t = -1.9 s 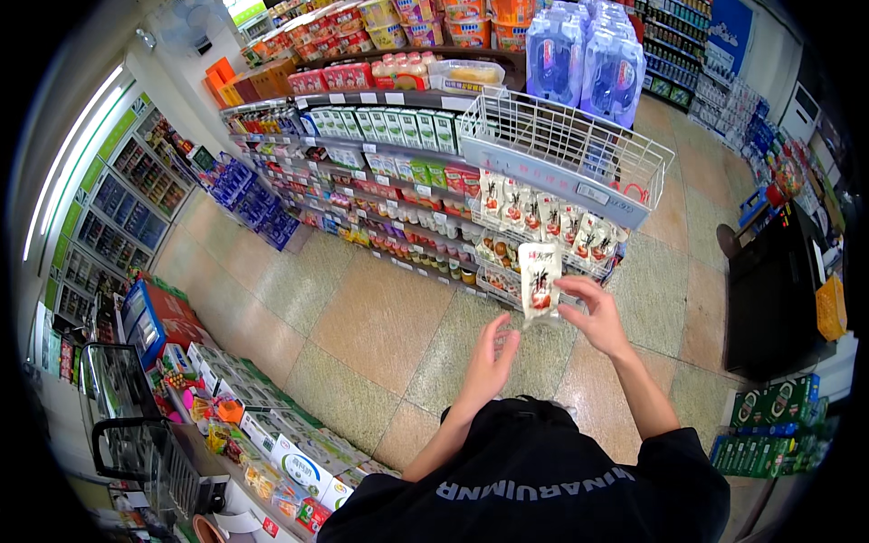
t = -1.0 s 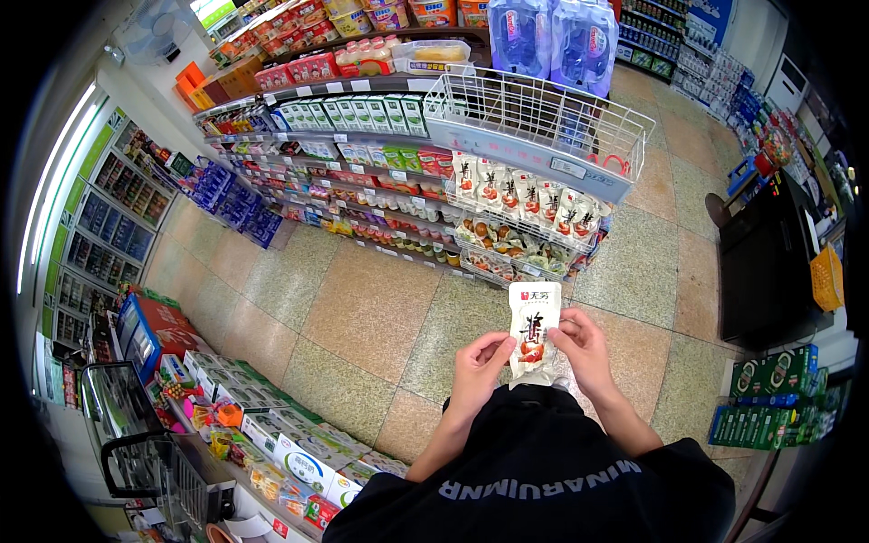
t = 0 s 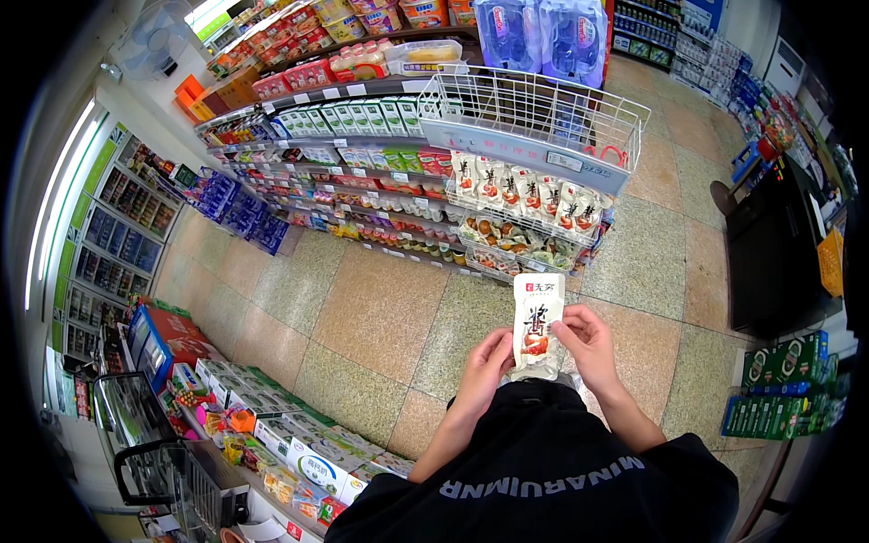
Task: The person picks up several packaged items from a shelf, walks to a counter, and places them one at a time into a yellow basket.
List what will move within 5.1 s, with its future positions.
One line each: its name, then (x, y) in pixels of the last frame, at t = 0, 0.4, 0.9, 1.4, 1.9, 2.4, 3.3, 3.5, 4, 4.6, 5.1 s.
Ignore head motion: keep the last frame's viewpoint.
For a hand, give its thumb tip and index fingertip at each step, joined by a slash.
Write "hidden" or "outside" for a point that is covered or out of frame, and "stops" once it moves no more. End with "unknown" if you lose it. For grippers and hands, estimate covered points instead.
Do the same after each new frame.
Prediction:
white snack pouch with black and red print: (538, 324) (531, 331) (523, 338) (523, 328) (524, 328) (525, 328) (568, 325) (610, 329) (717, 358) (762, 342) (800, 308)
left hand: (506, 337)/(519, 331) (521, 345)/(533, 334) (521, 348)/(516, 329) (499, 338)/(502, 325) (502, 341)/(504, 326) (503, 343)/(504, 328) (557, 341)/(557, 332) (593, 338)/(593, 334) (706, 354)/(703, 355) (755, 332)/(753, 335) (793, 304)/(791, 304)
right hand: (555, 327)/(556, 316) (539, 340)/(554, 311) (540, 346)/(539, 320) (545, 341)/(550, 316) (547, 341)/(554, 311) (543, 344)/(552, 314) (583, 339)/(576, 331) (621, 339)/(614, 336) (721, 360)/(713, 357) (764, 350)/(759, 347) (796, 319)/(796, 319)

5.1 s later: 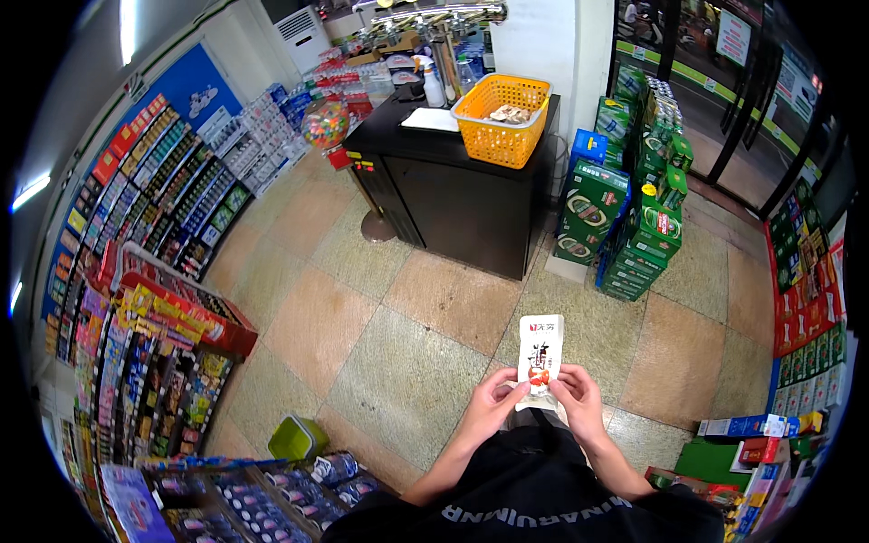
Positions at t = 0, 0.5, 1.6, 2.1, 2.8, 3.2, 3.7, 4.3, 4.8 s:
white snack pouch with black and red print: (540, 360) (534, 233) (499, 118) (505, 112) (505, 112) (505, 112) hidden hidden hidden
left hand: (524, 384)/(524, 372) (519, 250)/(518, 247) (494, 132)/(498, 134) (485, 130)/(489, 131) (495, 195)/(496, 194) (498, 203)/(498, 201) (492, 411)/(484, 405) outside outside
right hand: (551, 383)/(553, 369) (546, 254)/(547, 243) (497, 122)/(504, 117) (497, 123)/(498, 116) (529, 172)/(516, 168) (548, 180)/(526, 185) (515, 360)/(489, 368) outside outside

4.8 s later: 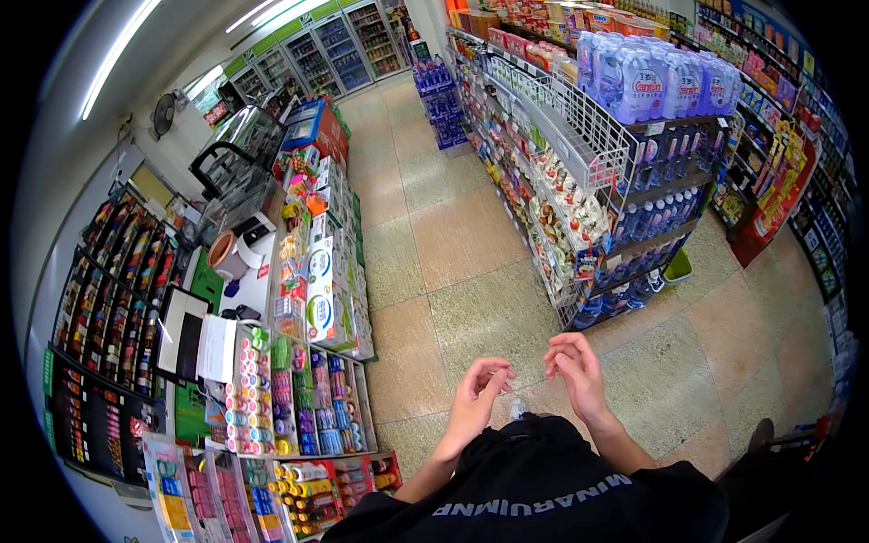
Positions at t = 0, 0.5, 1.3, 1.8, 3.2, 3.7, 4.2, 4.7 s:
white snack pouch with black and red print: hidden hidden (560, 164) (565, 167) (534, 154) (496, 210) (507, 225) (519, 268)
right hand: (559, 358)/(555, 342) (532, 296)/(530, 286) (549, 180)/(560, 175) (555, 182)/(565, 177) (533, 172)/(535, 163) (489, 228)/(493, 219) (497, 245)/(511, 236) (505, 286)/(523, 277)

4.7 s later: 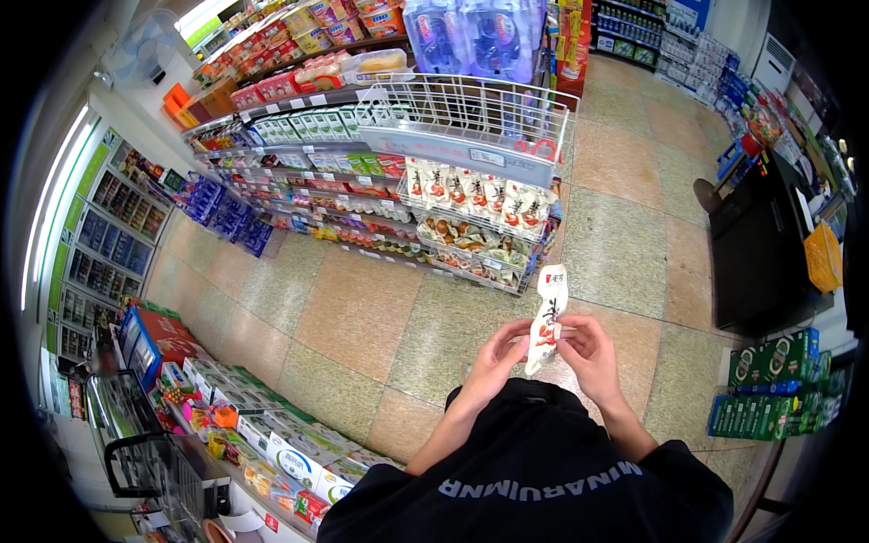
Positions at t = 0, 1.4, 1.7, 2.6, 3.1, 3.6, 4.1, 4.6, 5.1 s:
white snack pouch with black and red print: (547, 318) (641, 376) (642, 374) (646, 384) (646, 395) (701, 360) (752, 306) (784, 299) (809, 284)
left hand: (526, 340)/(531, 323) (613, 392)/(614, 381) (614, 392)/(616, 378) (623, 399)/(623, 384) (631, 402)/(629, 396) (688, 353)/(685, 361) (743, 299)/(739, 308) (770, 293)/(767, 298) (798, 278)/(796, 281)
right hand: (558, 345)/(561, 321) (643, 407)/(651, 380) (641, 408)/(650, 378) (644, 412)/(656, 384) (647, 413)/(638, 406) (696, 377)/(690, 373) (746, 326)/(741, 323) (777, 313)/(776, 311) (804, 296)/(805, 295)

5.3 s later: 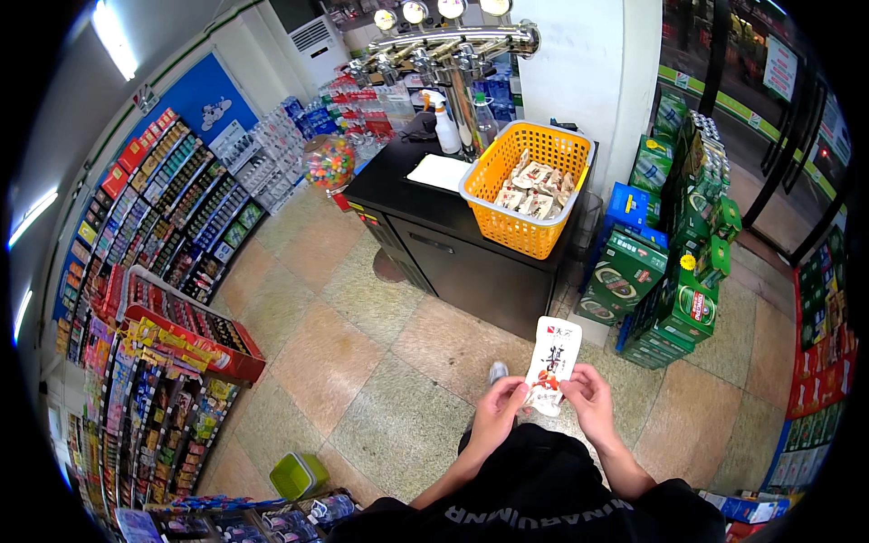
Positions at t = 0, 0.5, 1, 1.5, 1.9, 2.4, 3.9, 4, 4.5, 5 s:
white snack pouch with black and red print: (551, 364) (553, 185) (537, 185) (528, 175) (528, 175) (528, 175) hidden hidden hidden hidden
left hand: (522, 388)/(526, 381) (519, 258)/(525, 255) (502, 224)/(507, 223) (478, 241)/(484, 238) (475, 329)/(477, 323) (511, 423)/(505, 413) outside outside unknown
right hand: (563, 384)/(563, 373) (563, 200)/(564, 195) (541, 185)/(541, 187) (519, 227)/(513, 216) (515, 309)/(510, 278) (543, 430)/(532, 394) outside outside outside outside

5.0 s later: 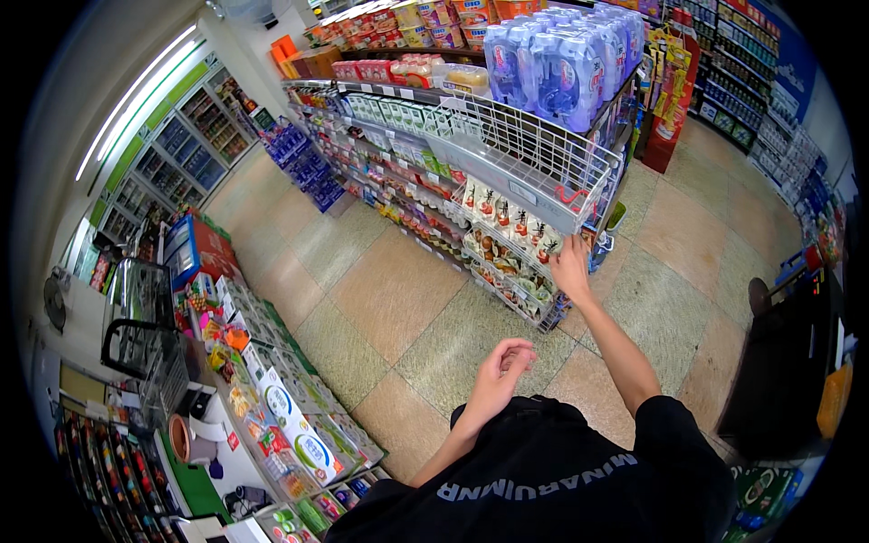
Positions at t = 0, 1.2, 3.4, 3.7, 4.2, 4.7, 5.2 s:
white snack pouch with black and red print: (549, 244) (498, 341) (492, 324) (493, 324) (489, 321) (519, 341) (639, 351)
left hand: (527, 355)/(530, 347) (480, 341)/(486, 332) (472, 332)/(481, 326) (471, 333)/(481, 330) (468, 330)/(477, 323) (503, 348)/(514, 345) (622, 355)/(627, 352)
right hand: (557, 256)/(567, 235) (522, 316)/(533, 302) (498, 344)/(507, 327) (498, 345)/(508, 330) (489, 345)/(510, 327) (523, 367)/(525, 348) (636, 392)/(635, 379)

